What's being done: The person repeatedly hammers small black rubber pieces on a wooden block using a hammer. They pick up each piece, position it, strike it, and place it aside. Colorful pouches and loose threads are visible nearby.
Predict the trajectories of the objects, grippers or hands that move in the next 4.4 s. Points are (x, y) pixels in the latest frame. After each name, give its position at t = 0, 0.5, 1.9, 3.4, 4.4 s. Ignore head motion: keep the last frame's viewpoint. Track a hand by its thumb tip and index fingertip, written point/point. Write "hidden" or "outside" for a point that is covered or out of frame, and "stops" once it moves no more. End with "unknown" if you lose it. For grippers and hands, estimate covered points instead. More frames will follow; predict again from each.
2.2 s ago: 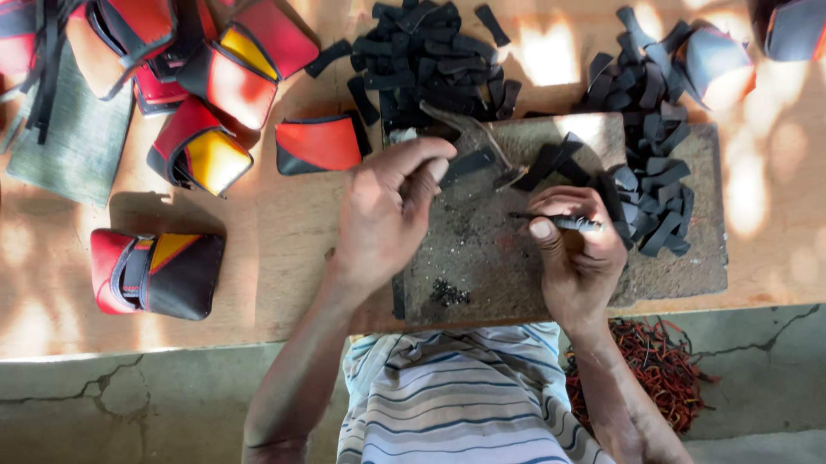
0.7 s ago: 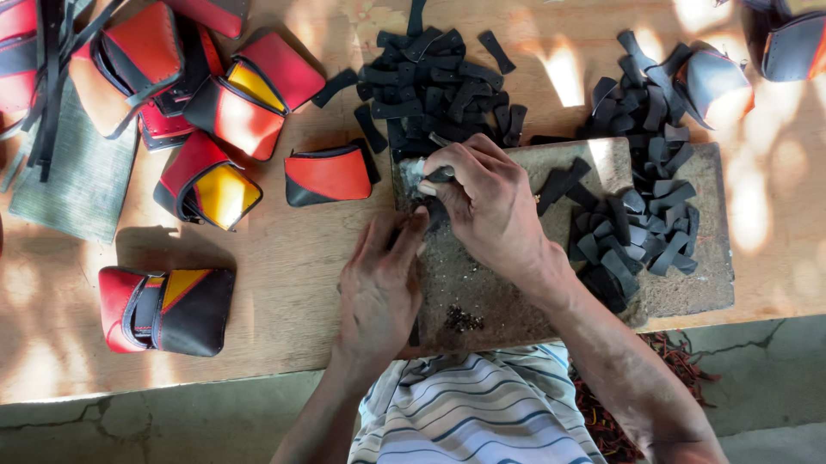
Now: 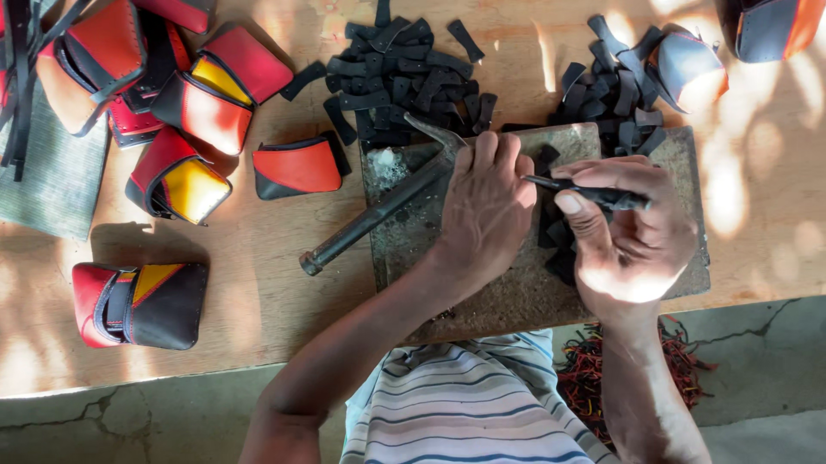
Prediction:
metal claw hammer: (400, 196) (400, 196) (400, 196) (384, 179) (374, 224)
metal hole punch: (587, 193) (626, 210) (470, 227) (459, 239) (460, 257)
small black rubber piece: (503, 212) (504, 235) (441, 241) (443, 247) hidden
left hand: (518, 187)/(509, 173) (477, 245)/(482, 240) (391, 253)/(395, 218) (372, 214)/(365, 202) (291, 262)/(352, 217)
right hand: (563, 189)/(588, 174) (614, 212)/(630, 194) (454, 234)/(455, 223) (464, 245)/(448, 236) (455, 252)/(447, 240)

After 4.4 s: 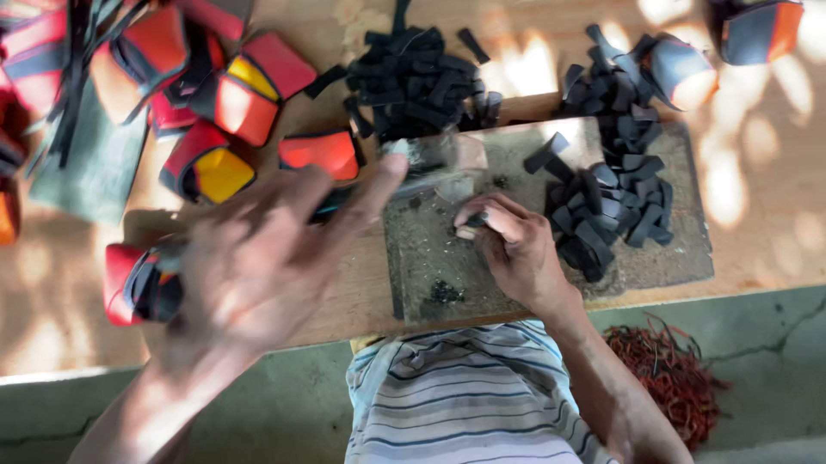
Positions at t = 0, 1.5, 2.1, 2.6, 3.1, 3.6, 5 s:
metal hole punch: (474, 222) (556, 176) (557, 181) (532, 187) (512, 192) (486, 199) (474, 203)
small black rubber piece: hidden hidden (469, 200) (468, 208) (460, 213) (452, 213) (447, 216)
left hand: (322, 202)/(384, 148) (483, 225)/(481, 191) (457, 204)/(448, 192) (454, 229)/(449, 159) (462, 239)/(441, 164) (449, 233)/(430, 160) (327, 191)/(313, 155)
right hand: (468, 221)/(463, 200) (539, 179)/(539, 176) (538, 185)/(539, 186) (509, 193)/(513, 188) (492, 200)/(495, 193) (463, 208)/(468, 197) (454, 213)/(454, 206)

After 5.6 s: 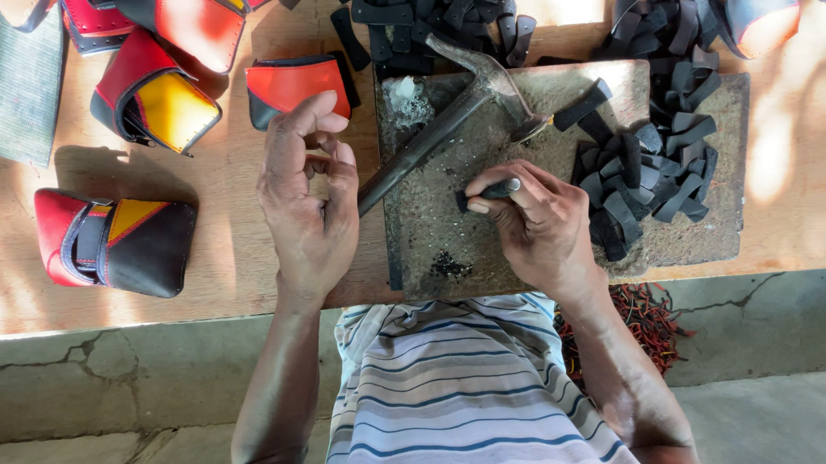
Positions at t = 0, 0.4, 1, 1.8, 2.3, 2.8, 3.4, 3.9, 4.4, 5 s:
metal claw hammer: (419, 146) (419, 146) (419, 146) (420, 143) (392, 116) (397, 145) (279, 79) (252, 88) (406, 192) (416, 84)
left hand: (339, 152)/(332, 109) (344, 150)/(335, 108) (341, 148)/(334, 105) (412, 160)/(381, 134) (386, 157)/(356, 162) (376, 196)/(375, 148) (252, 251)/(287, 199) (246, 248)/(284, 176) (313, 258)/(399, 194) (402, 144)/(412, 61)
right hand: (496, 201)/(478, 189) (509, 198)/(519, 168) (510, 203)/(492, 172) (504, 198)/(511, 181) (503, 198)/(489, 176) (501, 201)/(493, 194) (495, 199)/(506, 195) (500, 205)/(499, 198) (506, 208)/(500, 202) (490, 208)/(481, 194)

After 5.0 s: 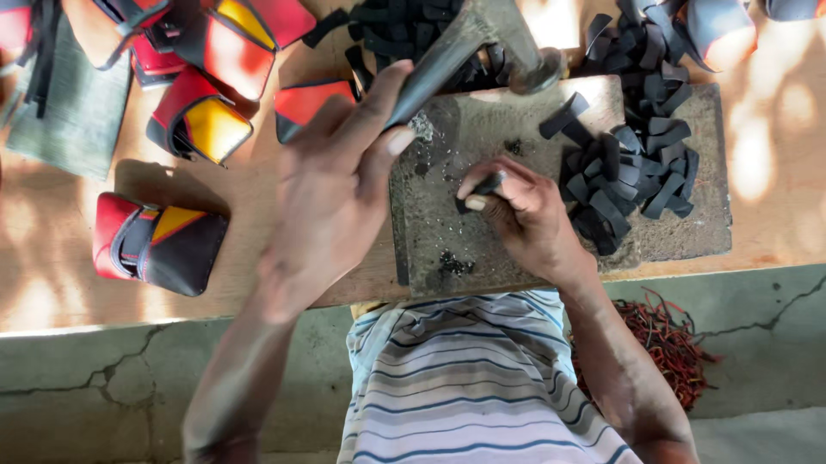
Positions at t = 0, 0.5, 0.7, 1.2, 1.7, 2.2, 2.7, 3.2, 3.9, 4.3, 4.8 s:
metal claw hammer: (413, 93) (429, 129) (421, 137) stops
metal hole punch: (485, 186) (563, 156) (568, 159) (583, 160) (644, 160) (648, 159) (607, 159) (539, 165) (506, 175) (500, 173) (493, 178)
small black rubber piece: (467, 204) (484, 191) (487, 187) (503, 151) hidden hidden hidden hidden hidden hidden hidden
small black rubber piece: (564, 115) (564, 115) (564, 115) (564, 115) (564, 115) (580, 108) (494, 174) (490, 183) (474, 188) stops
left hand: (396, 136)/(399, 65) (434, 143)/(433, 106) (476, 204)/(463, 187) (460, 178)/(491, 162) (521, 156)/(547, 111) (546, 144)/(563, 93) (481, 190)/(489, 117) (474, 201)/(465, 114) (453, 237)/(463, 199) (451, 237)/(463, 201) (439, 228)/(445, 209)
right hand: (483, 201)/(471, 185) (541, 163)/(536, 158) (541, 163)/(542, 159) (553, 159)/(553, 156) (622, 164)/(620, 146) (631, 160)/(623, 145) (590, 157)/(587, 148) (522, 169)/(527, 158) (484, 183)/(487, 170) (491, 177)/(486, 143) (505, 188)/(486, 172)

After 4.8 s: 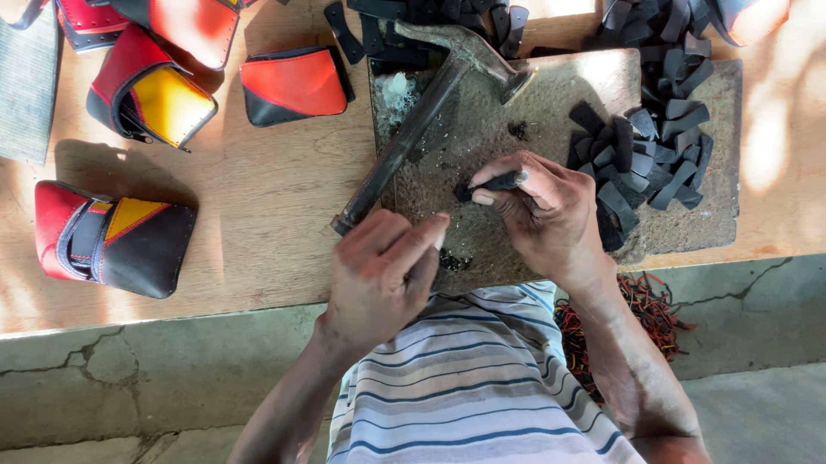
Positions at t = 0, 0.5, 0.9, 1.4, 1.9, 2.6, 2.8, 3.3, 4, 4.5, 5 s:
metal claw hammer: (410, 129) (415, 137) (413, 129) (388, 99) (408, 196) (438, 200) (414, 105) (434, 96) (402, 126) stops
metal hole punch: (497, 183) (494, 183) (488, 185) (491, 183) (493, 186) (496, 190) (495, 177) (506, 175) (563, 150) (590, 152) (598, 159)
small black rubber piece: (469, 192) (467, 193) (467, 194) (470, 194) hidden hidden hidden (480, 188) (493, 196) (506, 184) (487, 136)
left hand: (437, 239)/(445, 219) (426, 164)/(387, 136) (419, 149)/(388, 132) (377, 148)/(364, 130) (376, 229)/(438, 160) (403, 219)/(475, 150) (349, 173)/(406, 88) (434, 119)/(433, 71) (471, 206)/(471, 175) (493, 180)/(497, 154) (486, 132)/(473, 133)
right hand: (508, 192)/(491, 180) (512, 199)/(482, 183) (510, 198)/(481, 186) (505, 193)/(484, 185) (493, 191)/(482, 178) (494, 197)/(482, 184) (503, 195)/(490, 184) (485, 181)/(493, 171) (539, 155)/(537, 150) (567, 151)/(569, 152) (578, 161)/(576, 156)

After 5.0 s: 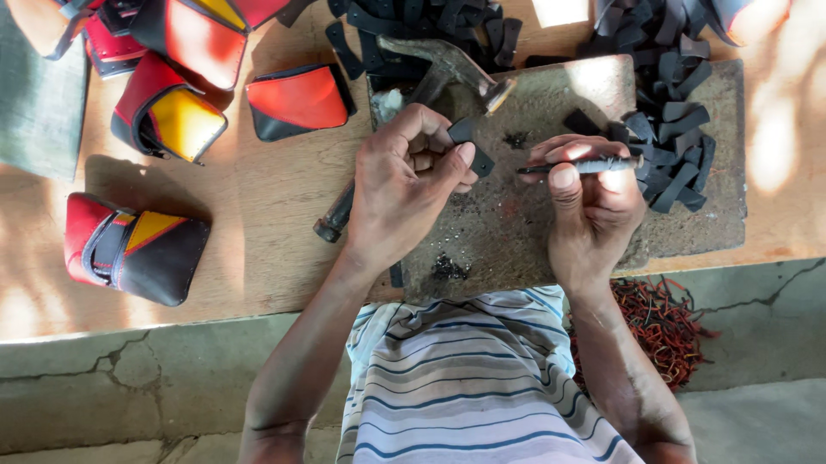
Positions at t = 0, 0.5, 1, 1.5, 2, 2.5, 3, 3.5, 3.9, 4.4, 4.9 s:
metal claw hammer: (394, 139) (394, 139) (394, 139) (394, 139) (394, 139) (394, 139) (382, 132) (391, 212) (409, 207) (388, 108) (403, 126)
metal hole punch: (581, 166) (561, 155) (535, 169) (500, 174) (490, 182) (487, 185) (478, 190) (480, 183) (482, 178) (484, 171) (492, 176)
small black rubber piece: (470, 147) (486, 174) (472, 188) (465, 189) stops
left hand: (470, 143)/(457, 144) (481, 189)/(458, 169) (463, 207)/(454, 178) (448, 221)/(437, 194) (376, 201)/(373, 190) (385, 176)/(370, 155) (388, 153)/(362, 167) (333, 220)/(394, 161) (344, 228)/(400, 167) (345, 174)/(362, 94) (433, 187)/(447, 160)
right hand: (560, 169)/(561, 163) (537, 162)/(537, 157) (517, 178)/(516, 169) (476, 183)/(477, 171) (483, 188)/(468, 178) (480, 189)/(469, 185) (476, 194)/(470, 188) (465, 199)/(466, 194) (493, 194)/(483, 187) (481, 190)/(482, 188) (477, 187)/(475, 182)

